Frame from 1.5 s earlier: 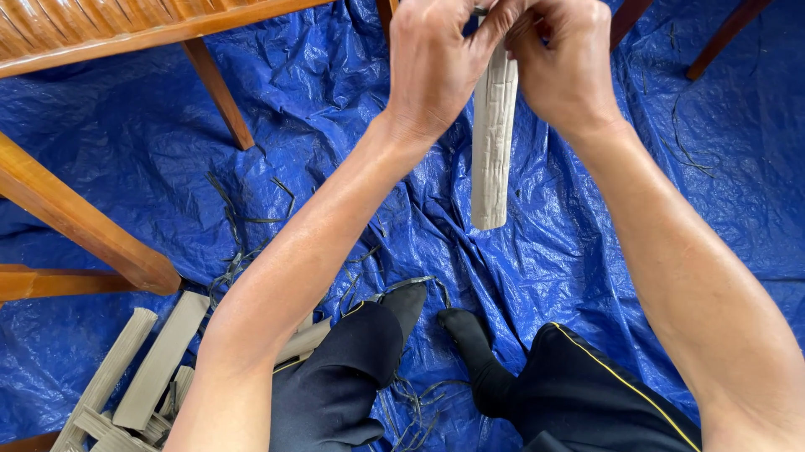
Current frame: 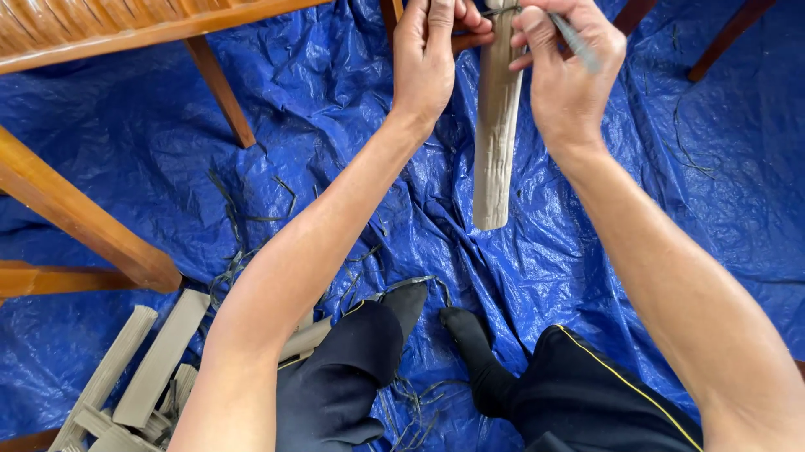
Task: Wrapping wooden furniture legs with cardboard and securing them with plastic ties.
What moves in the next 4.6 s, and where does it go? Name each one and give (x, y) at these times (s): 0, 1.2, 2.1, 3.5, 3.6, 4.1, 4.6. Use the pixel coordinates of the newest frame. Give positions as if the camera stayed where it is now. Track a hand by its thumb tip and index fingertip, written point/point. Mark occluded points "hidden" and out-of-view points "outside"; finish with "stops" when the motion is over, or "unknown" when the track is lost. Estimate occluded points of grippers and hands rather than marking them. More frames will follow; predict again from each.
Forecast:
grey plastic tie: (503, 10) (503, 5) (525, 33) (540, 27) stops
left hand: outside/(461, 15) outside (500, 9)/(496, 18) (683, 252)/(662, 242) (685, 260)/(669, 249) (727, 281)/(718, 268) (469, 236)/(463, 217)
right hand: (533, 7)/(532, 7) (508, 28)/(505, 17) (515, 23)/(524, 19) outside outside outside (760, 404)/(761, 396)

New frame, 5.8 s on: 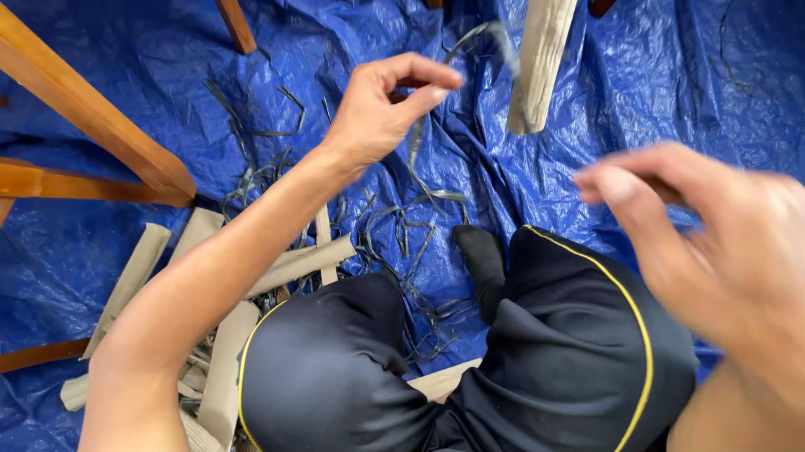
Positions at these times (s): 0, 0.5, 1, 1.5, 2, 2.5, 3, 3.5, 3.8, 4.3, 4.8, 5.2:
grey plastic tie: (455, 50) (625, 48) outside outside outside outside outside outside outside outside outside outside
left hand: (441, 93)/(453, 84) outside outside outside outside outside outside outside outside outside outside outside
right hand: (608, 161)/(600, 154) outside outside outside outside outside outside outside outside outside outside outside

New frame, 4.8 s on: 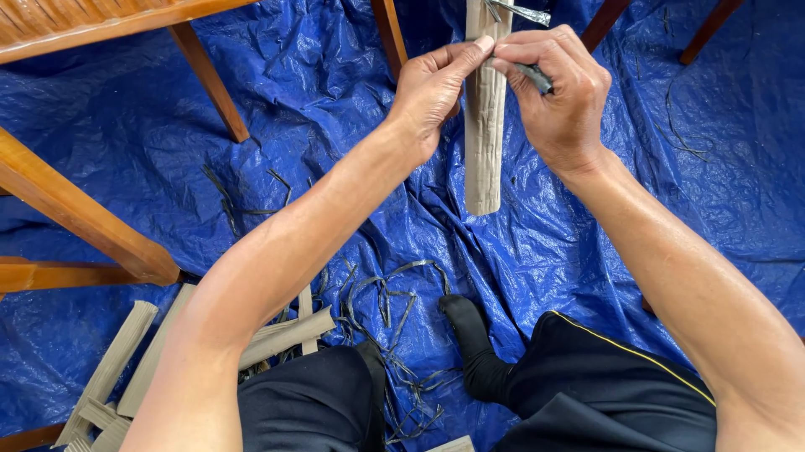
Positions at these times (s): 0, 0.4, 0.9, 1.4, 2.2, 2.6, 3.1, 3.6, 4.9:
grey plastic tie: (509, 65) (487, 45) (497, 40) (498, 38) (502, 53) (495, 45) (499, 38) (493, 57) (493, 60)
left hand: (485, 45)/(485, 71) (435, 19)/(447, 32) (432, 14)/(445, 25) (458, 26)/(457, 34) (500, 38)/(483, 39) (482, 52)/outside (484, 62)/(463, 65) (486, 53)/(488, 38) (480, 47)/(473, 37)
right hand: (490, 66)/(500, 61) (517, 44)/(529, 57) (516, 47)/(517, 38) (521, 30)/(531, 40) (492, 62)/(494, 49) (494, 52)/(495, 48) (503, 33)/(498, 32) (504, 52)/(503, 50) (509, 63)/(522, 66)

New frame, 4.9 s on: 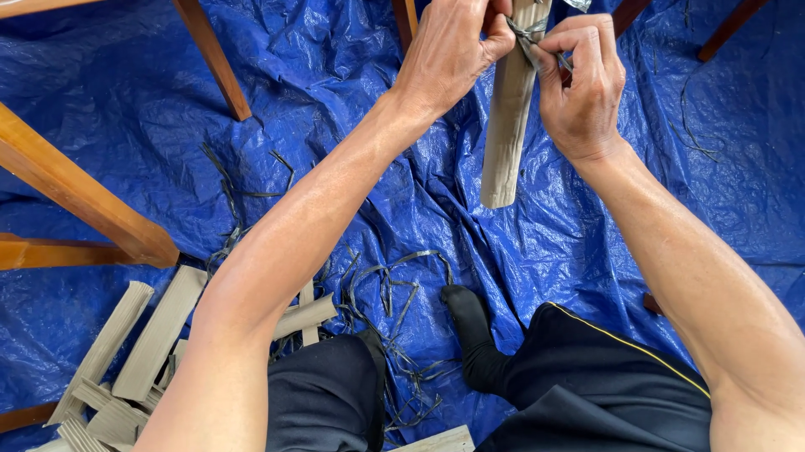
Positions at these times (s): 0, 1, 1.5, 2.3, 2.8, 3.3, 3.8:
grey plastic tie: (526, 38) hidden hidden (550, 55) stops
grey plastic tie: (421, 254) (421, 254) (444, 244) (623, 106) (512, 94) (573, 128) (535, 145)
left hand: (510, 25)/(504, 14) (404, 288)/(402, 278) (421, 265)/(420, 255) (478, 112)/(476, 106) (509, 87)/(511, 81) (497, 92)/(474, 98) (553, 130)/(536, 123)
right hand: (538, 44)/(553, 47) (551, 184)/(562, 180) (543, 206)/(549, 199) (620, 95)/(617, 115) (563, 82)/(554, 84) (569, 130)/(557, 101) (541, 106)/(534, 93)

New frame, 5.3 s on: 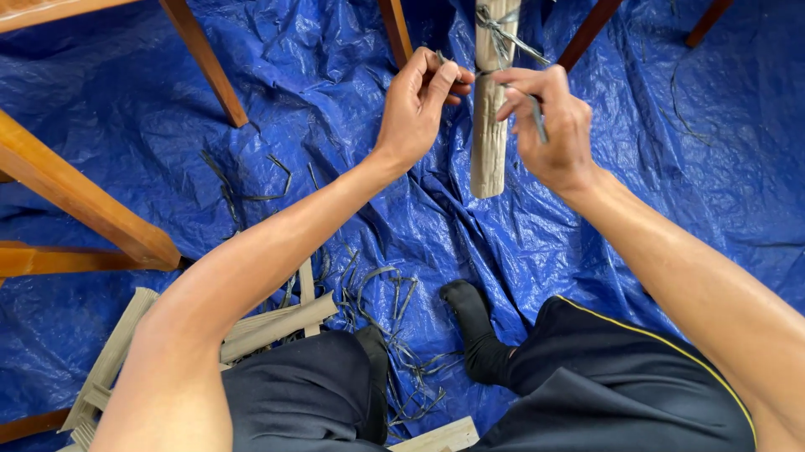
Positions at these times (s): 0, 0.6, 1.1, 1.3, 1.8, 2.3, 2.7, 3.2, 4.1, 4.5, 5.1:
grey plastic tie: (491, 75) (488, 63) (490, 82) (496, 75) (495, 74) (492, 85) (496, 45) stops
grey plastic tie: (372, 272) (372, 272) (372, 272) (372, 272) (372, 272) (372, 272) (372, 272) (397, 259) (519, 76) (518, 102) (500, 82)
left hand: (445, 61)/(451, 80) (468, 63)/(468, 62) (482, 80)/(478, 67) (484, 77)/(477, 67) (485, 71)/(483, 60) (463, 69)/(457, 59) (383, 254)/(383, 247) (402, 264)/(407, 264) (465, 93)/(480, 58) (461, 87)/(456, 89) (473, 105)/(465, 112)
right hand: (513, 81)/(521, 85) (479, 77)/(488, 74) (495, 83)/(496, 75) (501, 74)/(509, 69) (501, 71)/(510, 72) (515, 95)/(528, 99) (508, 158)/(525, 179) (475, 216)/(501, 218) (522, 90)/(524, 98) (514, 102)/(515, 92) (506, 92)/(502, 80)

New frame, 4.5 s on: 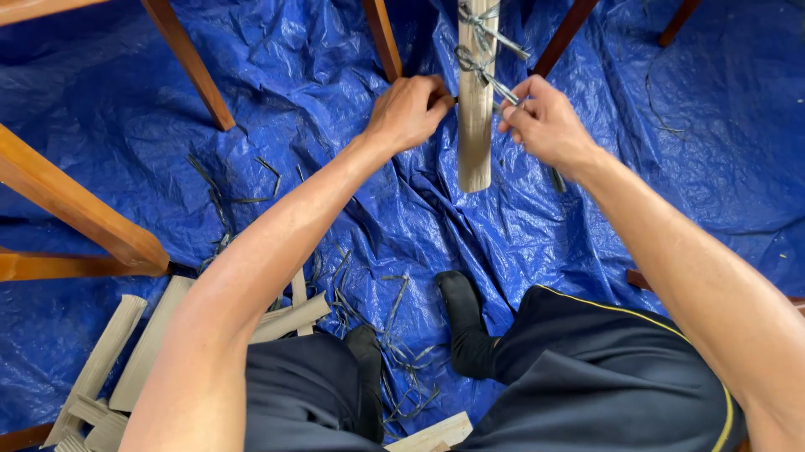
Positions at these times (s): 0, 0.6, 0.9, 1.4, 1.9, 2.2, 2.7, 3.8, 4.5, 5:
grey plastic tie: (509, 110) (494, 91) (493, 111) (491, 94) (484, 80) (495, 70) (495, 72) (511, 85) (508, 81) (523, 112)
left hand: (452, 95)/(446, 97) (464, 113)/(457, 120) (492, 126)/(483, 124) (467, 101)/(468, 97) (456, 82)/(466, 91) (436, 57)/(452, 66) (449, 46)/(453, 65) (487, 88)/(486, 99) (486, 73)/(476, 74) (386, 186)/(383, 185)
right hand: (504, 110)/(504, 100) (497, 100)/(493, 89) (484, 114)/(476, 94) (484, 113)/(477, 100) (498, 96)/(510, 94) (511, 100)/(521, 95) (516, 96)/(515, 97) (498, 94)/(490, 100) (516, 79)/(509, 95) (488, 209)/(497, 223)

